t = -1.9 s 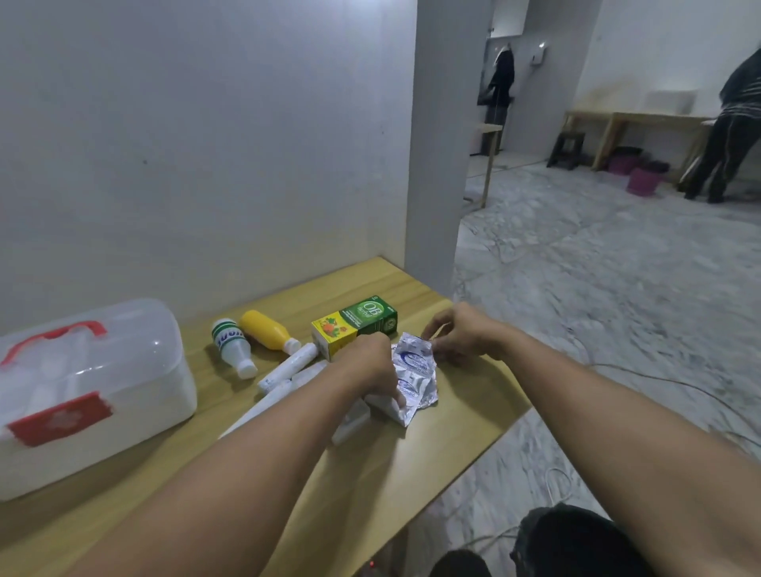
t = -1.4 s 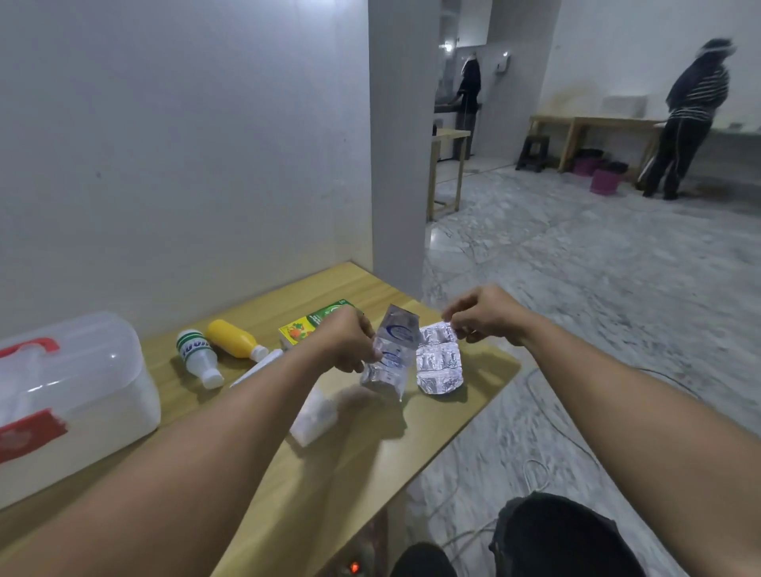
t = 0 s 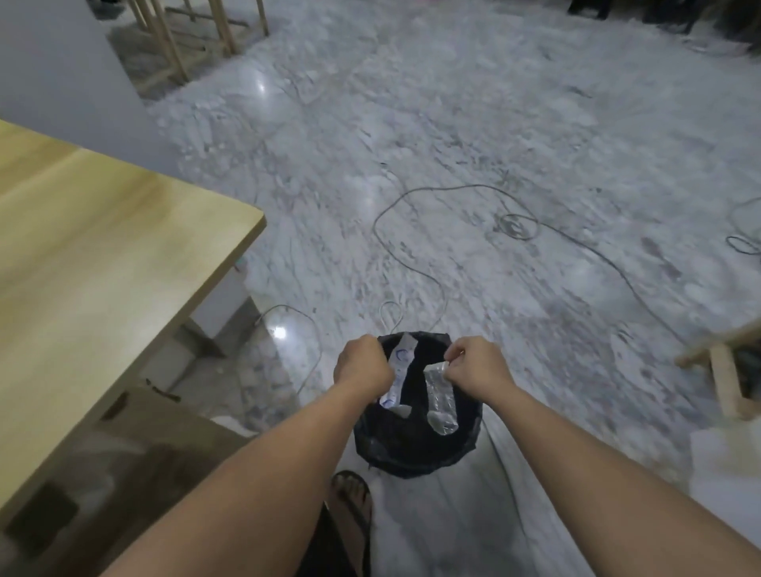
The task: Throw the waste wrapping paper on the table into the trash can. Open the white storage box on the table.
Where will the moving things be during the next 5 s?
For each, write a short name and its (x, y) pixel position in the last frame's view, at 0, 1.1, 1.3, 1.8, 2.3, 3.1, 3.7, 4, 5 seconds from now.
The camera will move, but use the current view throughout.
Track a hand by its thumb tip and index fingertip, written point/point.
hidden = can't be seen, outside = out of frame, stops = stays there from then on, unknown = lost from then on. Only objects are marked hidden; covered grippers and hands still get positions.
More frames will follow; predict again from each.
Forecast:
silver foil wrapper: (440, 399) (395, 476) (395, 476) hidden hidden hidden hidden hidden hidden
left hand: (377, 371)/(376, 370) (297, 248)/(279, 232) (84, 210)/(84, 190) outside unknown
right hand: (455, 369)/(442, 363) (357, 225)/(355, 203) (228, 178)/(230, 148) outside outside unknown

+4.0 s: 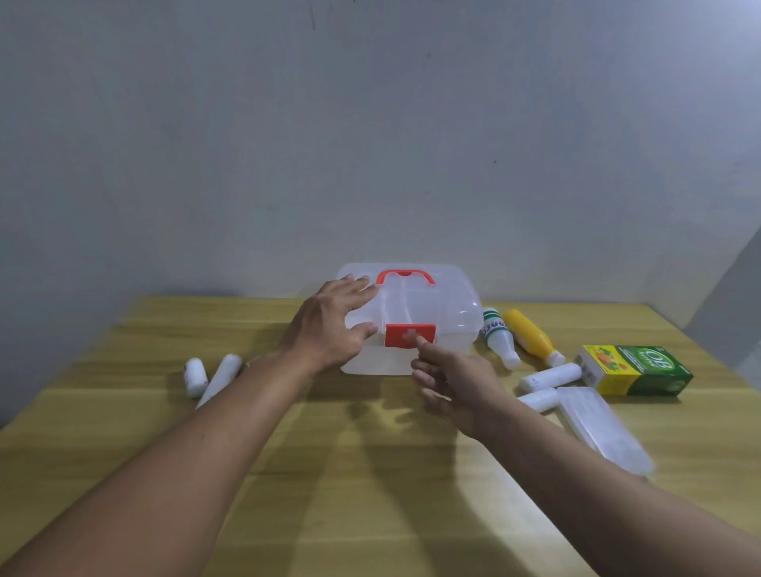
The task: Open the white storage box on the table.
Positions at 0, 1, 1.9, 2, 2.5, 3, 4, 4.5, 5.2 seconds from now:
left hand: (373, 322)/(374, 279) (376, 328)/(376, 281) (376, 350)/(375, 282) (378, 349)/(376, 283) (378, 347)/(375, 284) (377, 349)/(376, 285) (378, 349)/(375, 283) (382, 318)/(377, 281) (369, 280)/(363, 248)
right hand: (410, 339)/(407, 349) (415, 330)/(412, 315) (420, 338)/(404, 306) (420, 334)/(405, 305) (411, 336)/(405, 302) (407, 333)/(407, 306) (413, 332)/(408, 299) (420, 328)/(408, 305) (427, 276)/(420, 277)

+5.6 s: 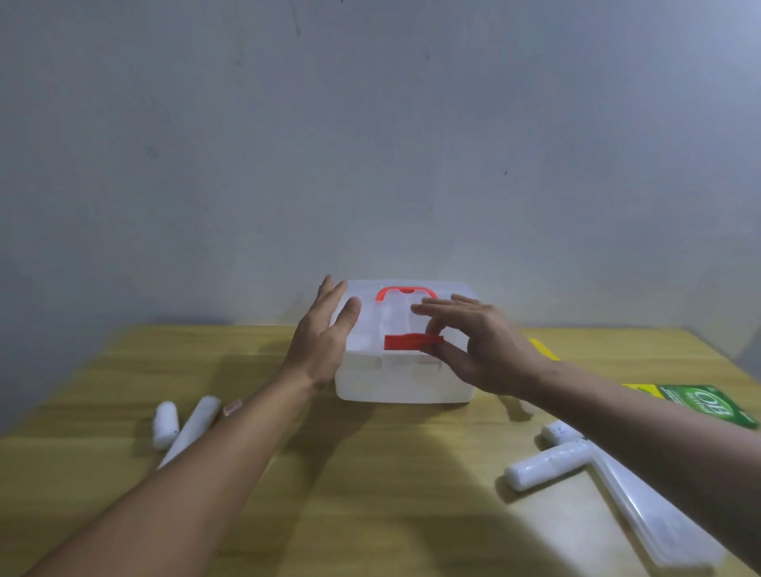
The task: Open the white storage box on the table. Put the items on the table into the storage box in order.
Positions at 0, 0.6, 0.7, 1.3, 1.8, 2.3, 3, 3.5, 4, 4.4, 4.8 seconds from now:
translucent storage box lid with red handle and latch: (405, 313) (410, 253) stops
green and yellow carton: (692, 403) (692, 403) (692, 403) (692, 403) (692, 403) (692, 403) outside (619, 274) (476, 330) (465, 336) (449, 345)
left hand: (359, 297)/(350, 278) (361, 290)/(347, 287) (362, 306)/(346, 294) (385, 311)/(365, 288) (426, 335)/(408, 302) (424, 335)/(410, 302) (424, 336)/(414, 302) (414, 331)/(414, 302) stops
right hand: (424, 343)/(422, 327) (425, 196)/(437, 195) (424, 182)/(448, 190) (470, 225)/(480, 208) (565, 402)/(548, 398) (567, 390)/(577, 364) (689, 444)/(632, 383) (566, 262)/(561, 199) (472, 321)/(469, 268) (472, 329)/(462, 286) (455, 356)/(445, 315)

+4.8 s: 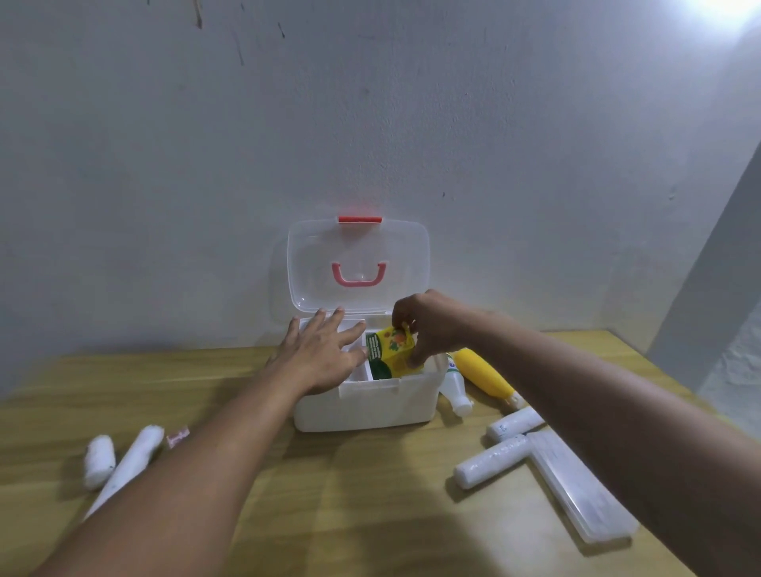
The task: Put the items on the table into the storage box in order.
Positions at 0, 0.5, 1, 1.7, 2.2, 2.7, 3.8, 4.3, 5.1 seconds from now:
flat clear plastic case: (581, 487) (581, 487) (581, 487) (581, 487) (589, 490) (480, 323) (402, 361) stops
right hand: (405, 366)/(394, 327) (402, 366)/(390, 356) (394, 360)/(381, 347) (472, 351)/(463, 344) (552, 480)/(563, 435) (485, 293)/(498, 296) (388, 354)/(392, 352) (393, 353)/(387, 337) (530, 422)/(503, 409)

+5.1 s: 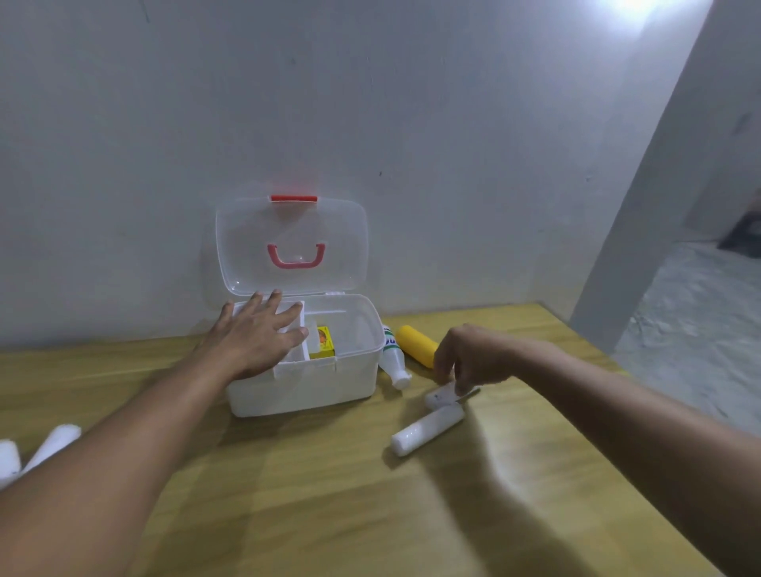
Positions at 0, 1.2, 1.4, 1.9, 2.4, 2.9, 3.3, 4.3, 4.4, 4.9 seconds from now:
yellow bottle with white cap: (417, 346) (418, 347) (417, 327) (345, 304) (334, 325) stops
white bottle with green label: (392, 358) (392, 358) (392, 358) (392, 358) (392, 358) (392, 361) (397, 289) (338, 330) stops
shorter white gauze roll: (449, 395) (424, 408) (424, 408) (424, 408) (424, 408) (424, 408) (424, 408) (424, 408) (424, 408) (409, 419)
longer white gauze roll: (428, 428) (428, 428) (428, 428) (428, 428) (428, 428) (428, 428) (428, 428) (428, 428) (428, 428) (409, 441)
right hand: (462, 390)/(438, 379) (443, 370)/(443, 347) (436, 322)/(434, 312) (353, 274)/(343, 268) (336, 308)/(332, 285) (398, 383)/(410, 374) (407, 255)/(414, 256) (349, 314)/(360, 295) (375, 311)/(380, 299) (414, 448)/(383, 433)

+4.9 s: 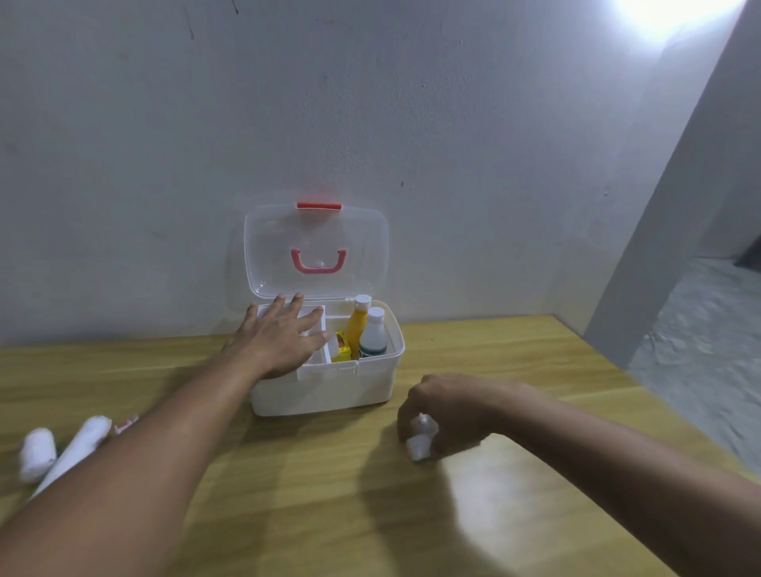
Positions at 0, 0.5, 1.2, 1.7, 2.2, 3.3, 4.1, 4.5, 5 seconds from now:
shorter white gauze roll: (426, 425) (439, 376) (377, 351) (368, 348) (368, 348) (344, 346) (360, 345) stops
longer white gauze roll: (426, 446) (440, 391) (370, 357) (361, 353) (360, 351) (337, 350) (353, 349) stops
left hand: (325, 329)/(321, 301) (325, 328)/(321, 301) (326, 328)/(321, 301) (326, 328)/(322, 301) (326, 328)/(322, 300) (301, 316)/(306, 320) (296, 327)/(302, 321) (299, 327)/(302, 322) (302, 315)/(299, 302)
right hand: (431, 453)/(401, 437) (417, 369)/(403, 351) (370, 334)/(378, 326) (368, 335)/(362, 331) (370, 342)/(361, 345) (360, 340)/(340, 323) (365, 335)/(359, 336) (369, 334)/(362, 330) (370, 332)/(363, 320)

